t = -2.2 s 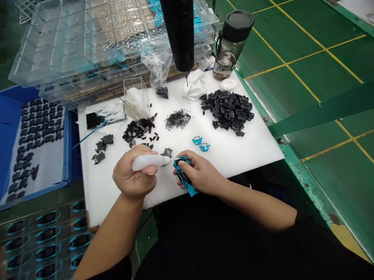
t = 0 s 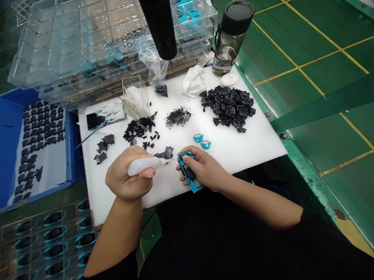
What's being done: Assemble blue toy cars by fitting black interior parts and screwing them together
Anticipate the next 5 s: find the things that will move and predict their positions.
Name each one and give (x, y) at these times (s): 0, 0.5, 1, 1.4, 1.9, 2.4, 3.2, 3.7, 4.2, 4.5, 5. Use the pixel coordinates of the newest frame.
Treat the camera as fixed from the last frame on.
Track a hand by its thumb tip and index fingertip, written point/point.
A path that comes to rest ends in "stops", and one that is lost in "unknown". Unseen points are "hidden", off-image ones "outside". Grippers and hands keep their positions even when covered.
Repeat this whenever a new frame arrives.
white glue bottle: (146, 165) (103, 174) (95, 107) (40, 103) (145, 143) (130, 141) (142, 143) (59, 79) (128, 111) (153, 118) (158, 121)
left hand: (156, 171)/(153, 158) (107, 183)/(114, 168) (116, 105)/(104, 101) (80, 90)/(82, 95) (165, 135)/(164, 137) (153, 133)/(153, 136) (160, 137)/(158, 140) (76, 68)/(80, 75) (135, 113)/(137, 113) (160, 118)/(157, 121) (165, 126)/(153, 114)

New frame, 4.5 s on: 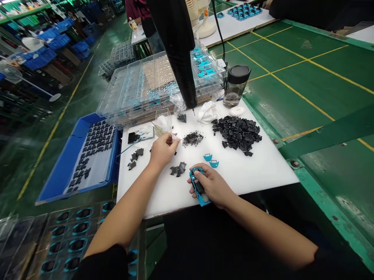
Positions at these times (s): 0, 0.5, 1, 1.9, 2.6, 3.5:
blue toy car body: (199, 187) (200, 186) (207, 182) (201, 183) stops
thin blue paintbrush: (130, 146) (130, 146) (130, 146) (119, 137) (104, 168) (121, 142)
left hand: (178, 139)/(176, 141) (181, 145)/(174, 135) (135, 162)/(131, 161) (113, 139)/(115, 137) (84, 171)/(86, 173) (113, 146)/(112, 144)
right hand: (193, 169)/(191, 172) (194, 169)/(191, 170) (204, 163)/(202, 162) (191, 172)/(197, 167) (199, 163)/(188, 166) (199, 163)/(187, 167)

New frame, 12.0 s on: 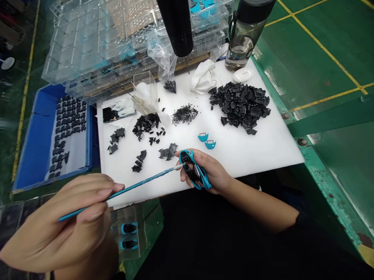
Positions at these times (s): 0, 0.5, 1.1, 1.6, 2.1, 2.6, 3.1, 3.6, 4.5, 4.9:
blue toy car body: (194, 170) (194, 170) (197, 167) (204, 161) (199, 171) (204, 180) (196, 168) (196, 169) (198, 168) (198, 166)
thin blue paintbrush: hidden (74, 129) (101, 126) (105, 124) stops
small blue car hood piece: (203, 138) (203, 138) (203, 138) (203, 138) (203, 138) (203, 137) (180, 151) (188, 152) (189, 151) (190, 148)
right hand: (193, 153)/(178, 155) (193, 150)/(178, 154) (198, 144)/(180, 149) (208, 141)/(188, 144) (202, 150)/(181, 156) (209, 159)/(182, 163) (195, 146)/(179, 157) (194, 146)/(180, 160) (197, 145)/(179, 153) (198, 142)/(180, 150)

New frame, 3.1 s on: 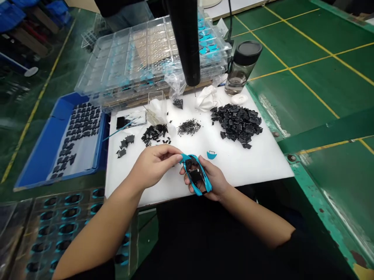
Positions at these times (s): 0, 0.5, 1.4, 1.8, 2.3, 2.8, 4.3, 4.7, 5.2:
blue toy car body: (196, 174) (197, 176) (199, 174) (199, 173) (198, 173) (198, 173) (195, 177) (196, 180) (188, 180)
small blue car hood piece: (185, 157) (191, 159) (192, 158) (192, 156) (192, 156) (192, 157) (189, 160) (186, 165) (174, 171)
tiny black plastic part: hidden hidden hidden (162, 149) (165, 149) (157, 148) (187, 165) hidden hidden
left hand: (182, 156)/(182, 158) (190, 160)/(188, 161) (164, 146)/(167, 148) (160, 152)/(162, 150) (162, 150)/(163, 151) (155, 152)/(156, 151) (181, 174)/(191, 169) (180, 176)/(187, 152) (177, 185)/(178, 152)
right hand: (197, 155)/(182, 164) (196, 154)/(183, 166) (198, 154)/(183, 160) (200, 151)/(183, 158) (199, 153)/(183, 158) (198, 153)/(183, 158) (193, 156)/(186, 170) (192, 159)/(178, 171) (191, 183)/(189, 163)

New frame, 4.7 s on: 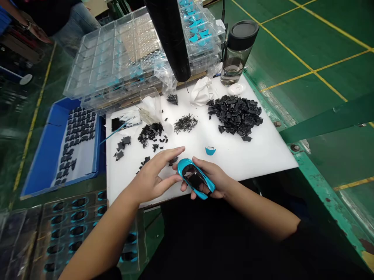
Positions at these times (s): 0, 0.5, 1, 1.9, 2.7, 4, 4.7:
blue toy car body: (195, 178) (187, 179) (185, 179) (202, 168) (199, 166) (200, 168) (192, 163)
small blue car hood piece: (184, 163) (172, 171) (173, 171) (193, 153) hidden hidden hidden
black electric screwdriver: (168, 35) (168, 35) (168, 35) outside (98, 55) (149, 80) (39, 64)
left hand: (179, 175)/(184, 150) (176, 185)/(174, 151) (176, 186)/(175, 153) unknown
right hand: (190, 157)/(177, 170) (188, 182)/(186, 161) (185, 190)/(174, 177) (206, 156)/(195, 161) (204, 155)/(196, 157) (204, 153)/(196, 157) (190, 167)/(190, 159)

